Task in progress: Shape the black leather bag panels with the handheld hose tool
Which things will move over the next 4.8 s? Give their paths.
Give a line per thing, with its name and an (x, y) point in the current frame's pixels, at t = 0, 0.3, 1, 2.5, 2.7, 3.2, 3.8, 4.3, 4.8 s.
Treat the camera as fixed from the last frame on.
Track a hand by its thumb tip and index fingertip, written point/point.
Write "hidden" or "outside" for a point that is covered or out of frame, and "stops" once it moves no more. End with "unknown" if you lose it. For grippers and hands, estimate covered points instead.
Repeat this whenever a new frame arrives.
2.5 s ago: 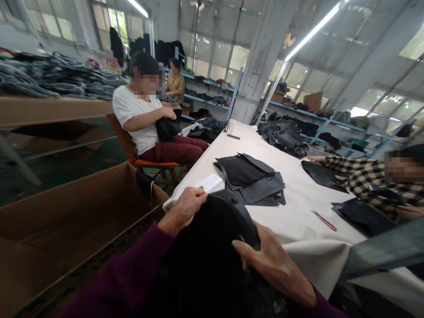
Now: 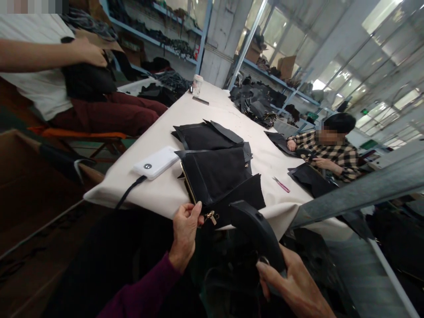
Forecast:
black curved hose tool: (260, 234) (242, 211) (244, 219) (241, 204) (234, 188) (222, 165) (216, 177) (230, 164) (298, 211)
black leather zippered bag panel: (219, 184) (214, 181) (218, 179) (221, 178) (221, 181) (213, 194) (211, 194) (215, 197) (239, 123)
left hand: (202, 203)/(197, 209) (206, 208)/(205, 216) (206, 212)/(209, 203) (195, 169)/(195, 162) (196, 173)/(195, 162) (196, 179)/(200, 167) (195, 178)/(200, 166) (201, 173)/(199, 179) (231, 144)/(239, 132)
right hand: (257, 259)/(260, 266) (244, 234)/(248, 241) (245, 246)/(253, 257) (239, 226)/(243, 233) (230, 207)/(236, 216) (217, 172)/(222, 183) (210, 195)/(215, 202) (224, 181)/(229, 196) (294, 235)/(298, 256)

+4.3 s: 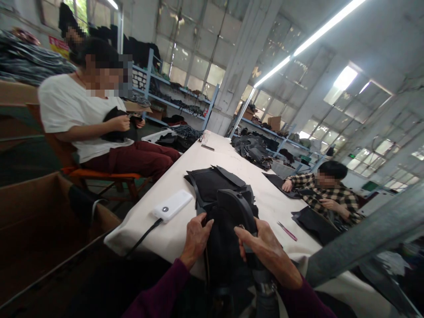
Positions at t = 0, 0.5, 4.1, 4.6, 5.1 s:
black curved hose tool: (241, 212) (300, 257) hidden hidden (274, 285)
black leather zippered bag panel: (224, 243) (244, 177) (233, 165) stops
black leather bag panel with buckle flap: (213, 180) hidden (215, 186) (225, 190) (230, 209)
left hand: (214, 217)/(211, 223) (242, 198)/(247, 190) (208, 166)/(204, 167) (209, 175)/(206, 176) (226, 236)/(221, 236)
right hand: (237, 227)/(242, 240) (299, 281)/(308, 308) unknown

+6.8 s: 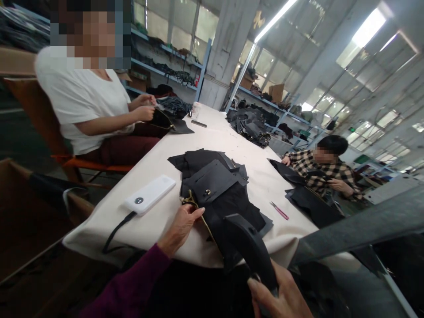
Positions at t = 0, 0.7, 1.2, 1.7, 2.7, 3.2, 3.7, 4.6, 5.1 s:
black curved hose tool: hidden (245, 223) (254, 221) (265, 252) (280, 249) (268, 230) (298, 214) outside (256, 275)
black leather bag panel with buckle flap: (222, 203) (215, 210) (217, 216) (222, 207) (226, 210) (232, 232) (236, 228) (215, 203) (213, 199)
left hand: (207, 209)/(204, 210) (207, 225)/(207, 228) (205, 226)/(204, 227) (212, 207)/(210, 208) (214, 200)/(213, 199) (226, 217)/(227, 211) (223, 217)/(227, 215) (214, 239)/(226, 234) (209, 236)/(225, 231)

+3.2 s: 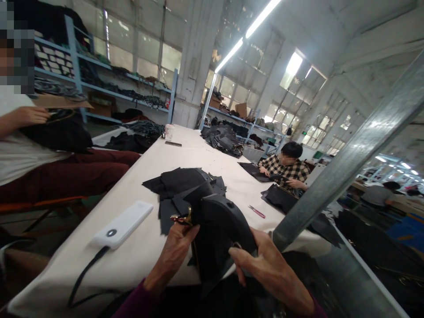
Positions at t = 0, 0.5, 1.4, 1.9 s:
black curved hose tool: (231, 223) (247, 204) (260, 305) (235, 270)
black leather bag panel with buckle flap: (209, 237) (212, 232) (194, 216) (192, 213)
left hand: (201, 224)/(204, 219) (199, 224)/(203, 223) (197, 251)/(208, 243) (192, 250)/(207, 241)
right hand: (231, 249)/(234, 251) (242, 225)/(247, 238) outside (237, 293)/(241, 294)

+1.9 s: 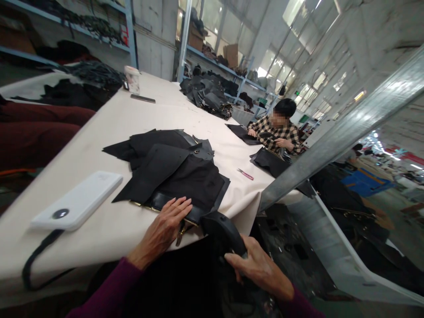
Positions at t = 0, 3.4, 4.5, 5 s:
black curved hose tool: (225, 234) (239, 238) (194, 192) (195, 165)
black leather bag panel with buckle flap: (174, 181) (197, 194) (191, 207) (188, 203)
left hand: (177, 219)/(194, 208) (172, 180)/(167, 188) (172, 190)/(176, 174) (172, 191)/(180, 177)
right hand: (228, 255)/(232, 255) (243, 268)/(243, 246) (194, 209)/(201, 218) (193, 174)/(199, 185)

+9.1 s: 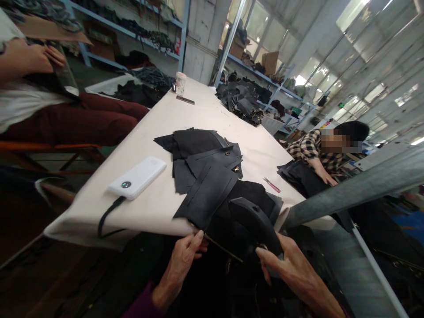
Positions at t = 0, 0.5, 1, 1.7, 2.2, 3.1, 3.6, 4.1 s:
black curved hose tool: (257, 225) (241, 238) (248, 225) (271, 220) (285, 209) (289, 295) outside outside
black leather bag panel with buckle flap: (224, 208) (227, 206) (220, 212) (221, 221) (225, 235) (232, 287) hidden (216, 194)
left hand: (200, 234)/(207, 242) (212, 228)/(213, 231) (209, 230)/(209, 227) (201, 225)/(188, 239) (198, 247)/(182, 260) (209, 282)/(217, 266) unknown
right hand: (258, 247)/(265, 260) (246, 267)/(245, 262) (246, 248)/(251, 256) (271, 245)/(274, 258) (283, 220)/(286, 237) outside outside outside

